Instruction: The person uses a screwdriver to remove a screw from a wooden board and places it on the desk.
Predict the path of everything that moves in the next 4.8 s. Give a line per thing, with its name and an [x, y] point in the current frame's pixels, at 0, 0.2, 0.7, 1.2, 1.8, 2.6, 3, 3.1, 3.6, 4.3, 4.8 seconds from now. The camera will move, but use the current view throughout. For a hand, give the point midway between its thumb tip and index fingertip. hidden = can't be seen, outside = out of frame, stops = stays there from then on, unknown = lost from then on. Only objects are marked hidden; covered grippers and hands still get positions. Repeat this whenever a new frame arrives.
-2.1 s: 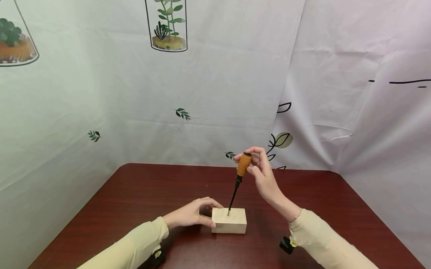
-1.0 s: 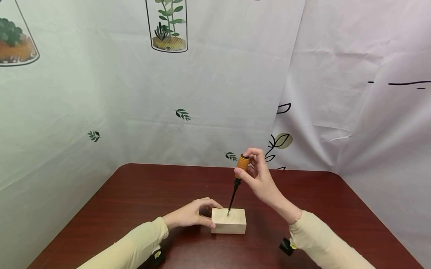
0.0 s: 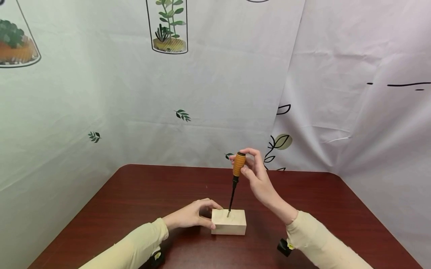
right hand: [238, 160] [235, 162] [236, 161] [243, 159] [247, 160] [243, 160] [249, 159] [247, 159] [241, 157] [243, 158] [239, 160]

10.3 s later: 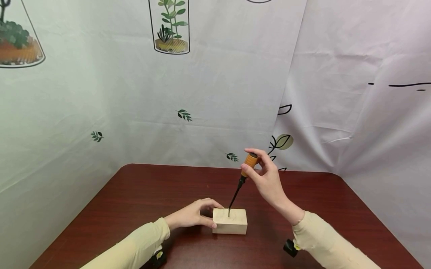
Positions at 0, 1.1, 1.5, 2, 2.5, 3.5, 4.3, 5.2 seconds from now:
right hand: [241, 160] [243, 160] [243, 160] [240, 161] [244, 160] [246, 163] [247, 161] [258, 165]

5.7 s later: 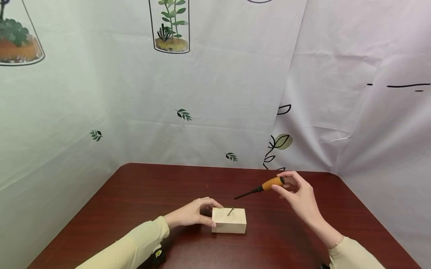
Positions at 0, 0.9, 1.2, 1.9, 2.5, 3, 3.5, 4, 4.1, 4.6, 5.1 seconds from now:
orange-handled screwdriver: [260, 189] [273, 195] [274, 199] [276, 211] [275, 218] stops
left hand: [217, 220] [217, 220] [217, 220] [217, 220] [217, 221] [217, 221] [218, 212] [226, 209] [227, 210] [231, 214] [230, 216]
right hand: [274, 183] [288, 201] [289, 207] [283, 221] [280, 232] [281, 233] [280, 231] [278, 226] [278, 225] [278, 222] [277, 220]

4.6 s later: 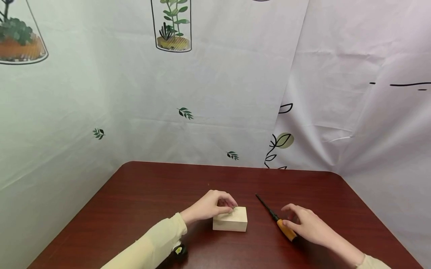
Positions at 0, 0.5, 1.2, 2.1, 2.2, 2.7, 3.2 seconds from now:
small metal screw: [233, 209] [233, 210] [230, 208] [216, 204] [213, 203] [198, 208] [192, 211]
left hand: [232, 213] [231, 214] [229, 210] [215, 203] [211, 204] [197, 209] [189, 212]
right hand: [279, 220] [278, 219] [279, 217] [279, 207] [278, 205] [274, 202] [273, 196]

